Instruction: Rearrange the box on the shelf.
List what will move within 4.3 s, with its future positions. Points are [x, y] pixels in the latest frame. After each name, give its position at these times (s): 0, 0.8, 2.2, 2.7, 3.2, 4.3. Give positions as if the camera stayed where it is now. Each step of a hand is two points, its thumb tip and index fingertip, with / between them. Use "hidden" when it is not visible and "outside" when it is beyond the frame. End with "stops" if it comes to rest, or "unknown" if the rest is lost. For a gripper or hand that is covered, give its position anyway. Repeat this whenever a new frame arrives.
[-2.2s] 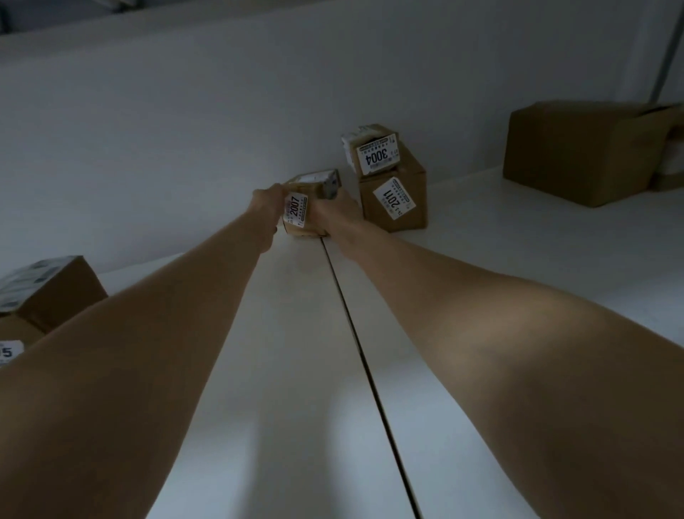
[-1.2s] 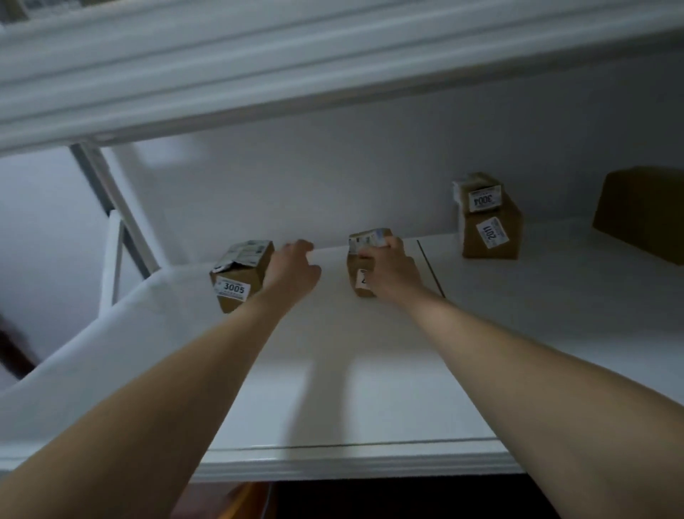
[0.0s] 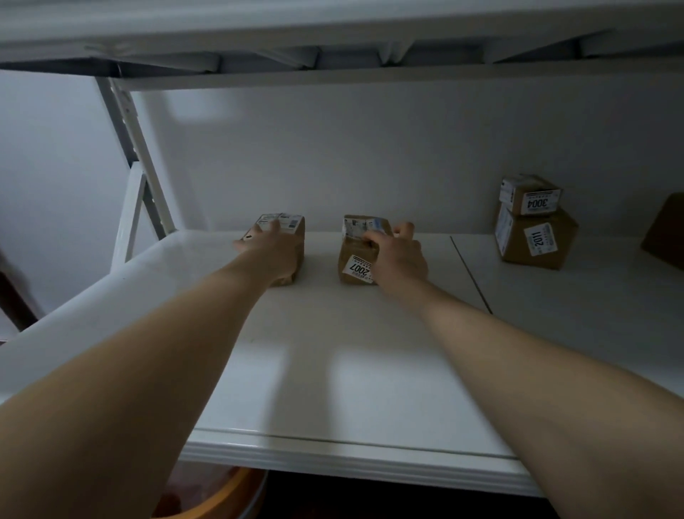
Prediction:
small flat box labeled 3004: [530, 195] [530, 195] [565, 207] [486, 234] [465, 259] [464, 259]
cardboard box labeled 2011: [535, 235] [549, 237] [616, 256] [616, 256] [616, 256] [583, 251]
left hand: [284, 255]/[298, 231] [512, 254]/[487, 235] [583, 233]/[600, 230] [487, 244]/[499, 238] [456, 269]/[461, 258] [576, 251]/[572, 230]
right hand: [378, 255]/[366, 231] [549, 257]/[573, 246] [572, 226]/[595, 206] [491, 248]/[490, 244] [474, 274]/[478, 257] [596, 234]/[638, 224]

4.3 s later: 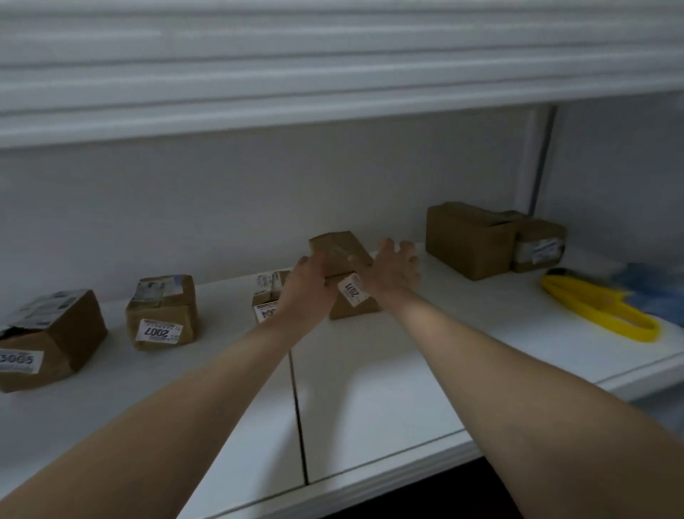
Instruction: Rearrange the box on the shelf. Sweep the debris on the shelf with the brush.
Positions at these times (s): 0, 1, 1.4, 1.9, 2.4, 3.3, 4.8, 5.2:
cardboard box labeled 2011: [344, 273] [365, 272] stops
plain brown cardboard box: [470, 240] [474, 234] [454, 244] [454, 241] [471, 255] stops
yellow scrub brush: [598, 304] [598, 304] [598, 304] [598, 304] [598, 304] [598, 304] [603, 276] [559, 303]
blue cloth: [652, 291] [652, 291] [652, 291] [652, 291] [652, 291] [652, 291] [636, 254] [615, 312]
left hand: [328, 277]/[329, 258] [501, 220]/[483, 230] [473, 229]/[460, 240] [425, 287]/[410, 285] [294, 356]/[284, 330] [457, 335]/[446, 315] [643, 264]/[636, 274] [571, 300]/[590, 297]
right hand: [352, 256]/[385, 242] [489, 225]/[513, 221] [460, 242]/[485, 235] [435, 263]/[452, 250] [317, 319]/[327, 283] [456, 300]/[454, 289] [641, 273]/[616, 261] [601, 305]/[608, 308]

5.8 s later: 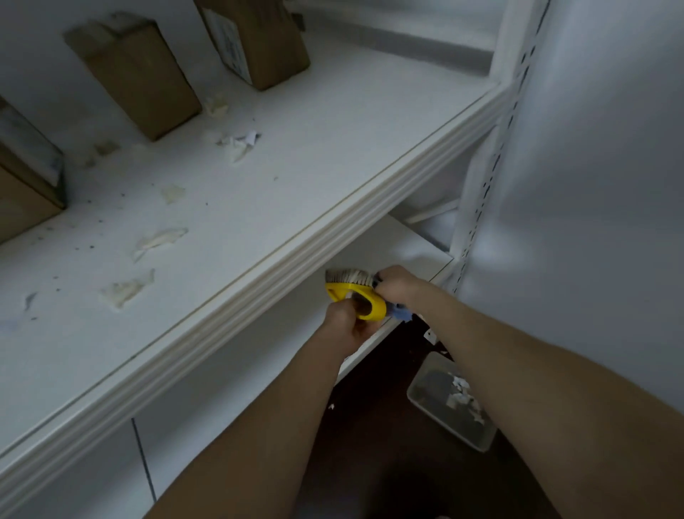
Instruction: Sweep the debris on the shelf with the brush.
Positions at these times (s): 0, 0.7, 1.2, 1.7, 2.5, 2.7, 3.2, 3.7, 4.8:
yellow scrub brush: [355, 293] [469, 184] outside [328, 62] [341, 56] [341, 33] outside stops
blue cloth: [398, 310] [497, 204] outside [400, 104] [393, 131] [392, 132] [368, 82] stops
cardboard box with printed end: [29, 171] [29, 171] [29, 171] [29, 171] [29, 171] [29, 171] [29, 171] [21, 176] outside
left hand: [364, 307]/[374, 304] [450, 223]/[479, 245] [384, 21]/[413, 29] [342, 108]/[332, 130] [334, 159]/[314, 152] [315, 127]/[305, 138] outside outside outside
right hand: [379, 299]/[377, 304] [481, 201]/[493, 194] outside [381, 79]/[393, 69] [357, 91]/[357, 97] [340, 61]/[342, 63] [64, 57]/[80, 38] outside outside

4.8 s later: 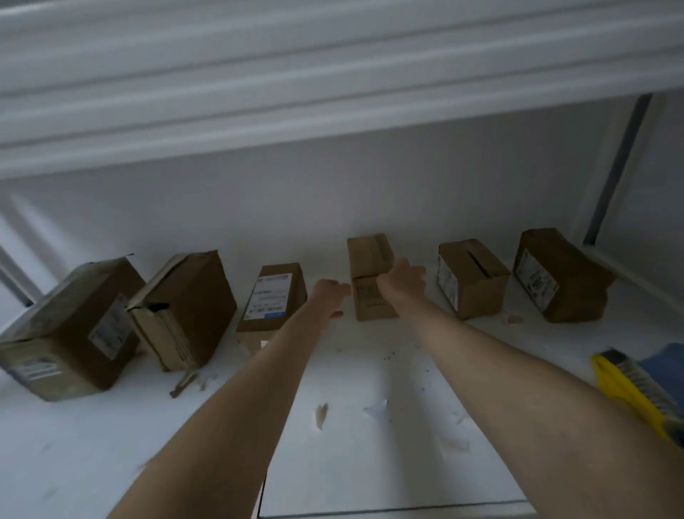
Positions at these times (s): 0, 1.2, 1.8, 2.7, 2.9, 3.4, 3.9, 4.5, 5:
cardboard box labeled 1002: [273, 306] [303, 234] [370, 224] stops
narrow cardboard box with torn corner: [183, 309] [183, 309] [183, 309] [183, 309] [183, 309] [191, 307] [209, 279] [301, 270] [294, 269]
left hand: [347, 290]/[340, 286] [283, 258]/[283, 255] [359, 252]/[361, 235] [341, 250]/[350, 248] [287, 246]/[303, 240] [174, 300]/[117, 279] [182, 285]/[158, 265] [258, 270]/[266, 237] [238, 280]/[239, 259]
right hand: [388, 279]/[398, 268] [298, 252]/[311, 237] [376, 223]/[384, 221] [382, 231]/[379, 253] [347, 254]/[354, 267] [199, 303]/[216, 305] [232, 296]/[248, 294] [284, 291]/[289, 294] [263, 296]/[270, 296]

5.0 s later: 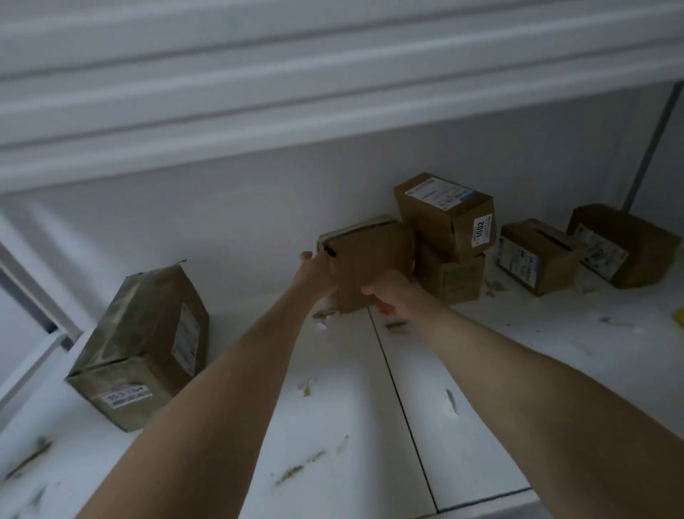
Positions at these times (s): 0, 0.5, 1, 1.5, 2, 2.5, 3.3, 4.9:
large taped cardboard box with white labels: [141, 345] [141, 345] [153, 346] [163, 341] [244, 280] [252, 282] stops
left hand: [330, 275]/[323, 254] [280, 330]/[266, 309] [171, 312]/[119, 302] [161, 302]/[132, 312] [232, 280]/[218, 249] [239, 283]/[252, 266] [348, 283]/[345, 287] [642, 285]/[622, 275]
right hand: [363, 289]/[369, 289] [280, 319]/[286, 309] [183, 317]/[204, 315] [145, 315]/[166, 320] [200, 295]/[221, 288] [233, 303]/[239, 301] [352, 286]/[360, 277] outside

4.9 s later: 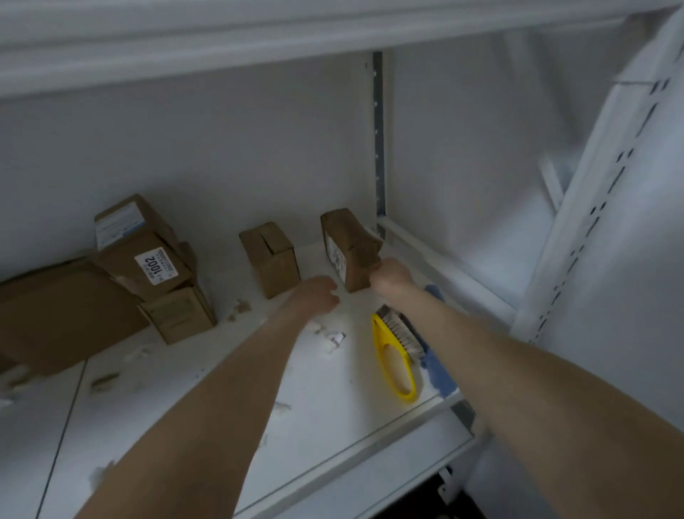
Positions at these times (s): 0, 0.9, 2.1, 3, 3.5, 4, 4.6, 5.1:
yellow scrub brush: [397, 351] [398, 351] [343, 262] [366, 289] [321, 319] [302, 361] [309, 336] [260, 306]
crumpled cardboard box with side label: [351, 248] [351, 248] [362, 237] stops
left hand: [332, 296]/[329, 284] [377, 344]/[371, 344] [313, 286]/[314, 280] [269, 330]/[274, 319] [271, 346]/[276, 341] [254, 369]/[260, 362] [213, 386]/[223, 371] [196, 363]/[206, 349]
right hand: [374, 275]/[374, 280] [382, 325]/[395, 320] [348, 271]/[351, 273] [365, 292]/[361, 276] [328, 327]/[332, 330] [297, 380]/[302, 370] [310, 361]/[314, 339] [270, 316]/[270, 311]

